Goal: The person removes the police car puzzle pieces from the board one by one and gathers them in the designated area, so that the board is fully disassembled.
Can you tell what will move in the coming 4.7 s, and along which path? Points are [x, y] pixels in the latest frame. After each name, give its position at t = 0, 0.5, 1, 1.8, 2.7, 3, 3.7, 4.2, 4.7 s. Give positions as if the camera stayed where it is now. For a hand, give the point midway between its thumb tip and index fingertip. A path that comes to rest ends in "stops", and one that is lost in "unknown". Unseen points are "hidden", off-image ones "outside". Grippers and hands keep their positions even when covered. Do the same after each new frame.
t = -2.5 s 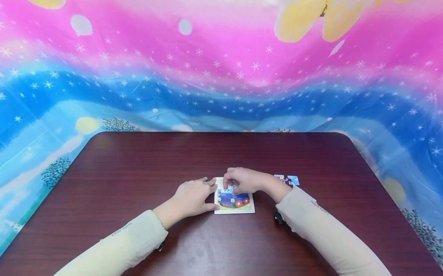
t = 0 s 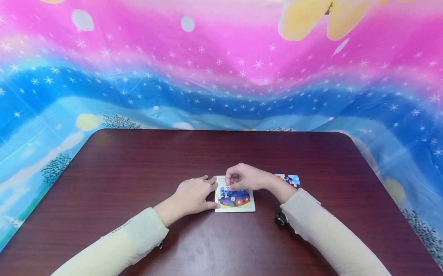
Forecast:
blue puzzle piece with car hood: [225, 192] [229, 192] [243, 191] [256, 185] [271, 191] stops
right hand: [231, 189] [236, 188] [246, 186] [261, 182] [276, 188] [276, 188] [268, 183] [243, 186] [237, 190]

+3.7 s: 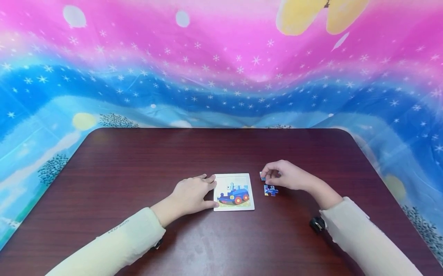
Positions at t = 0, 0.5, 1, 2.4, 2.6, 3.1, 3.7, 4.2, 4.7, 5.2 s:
blue puzzle piece with windshield and headlight: [233, 191] [233, 191] [233, 191] [233, 190] [234, 188] [240, 187] [252, 183] [264, 181] [275, 183] [284, 187]
right hand: [267, 181] [241, 185] [236, 188] [234, 184] [237, 182] [243, 180] [256, 176] [267, 176] [278, 177] [287, 181]

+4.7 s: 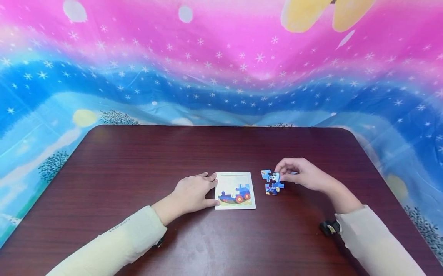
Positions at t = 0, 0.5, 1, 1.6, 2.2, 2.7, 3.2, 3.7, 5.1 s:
blue puzzle piece with windshield and headlight: [277, 182] [286, 187] [287, 189] stops
right hand: [280, 177] [289, 180] [289, 183] [290, 180] [265, 180] [246, 187] [242, 194] [242, 195] [244, 189]

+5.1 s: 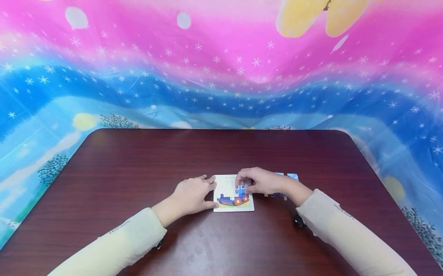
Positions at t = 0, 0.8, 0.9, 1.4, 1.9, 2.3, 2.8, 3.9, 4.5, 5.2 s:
blue puzzle piece with side windows: [242, 190] [244, 186] [247, 185] [256, 181] [269, 180] [283, 182] [296, 186] [302, 192] stops
right hand: [242, 191] [245, 183] [247, 182] [256, 178] [269, 176] [283, 178] [297, 182] [301, 188] [293, 180] [247, 183]

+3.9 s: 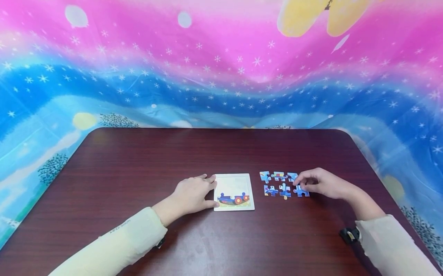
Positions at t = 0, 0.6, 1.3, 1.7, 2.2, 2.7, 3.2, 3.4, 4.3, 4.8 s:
right hand: [302, 187] [293, 180] [247, 182] [234, 191] [227, 198] stops

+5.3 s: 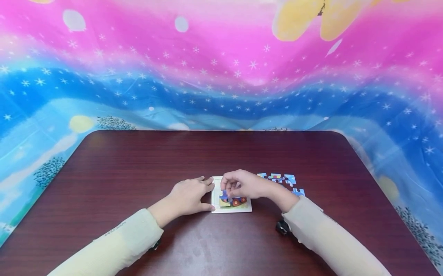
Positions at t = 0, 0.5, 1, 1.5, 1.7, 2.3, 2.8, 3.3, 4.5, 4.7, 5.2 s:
yellow and blue corner puzzle piece with bumper: [225, 199] [235, 194] [250, 191] [263, 196] [267, 199] [273, 209] stops
right hand: [228, 194] [237, 190] [252, 185] [266, 190] [270, 193] [275, 203] [277, 202] [267, 196] [239, 203] stops

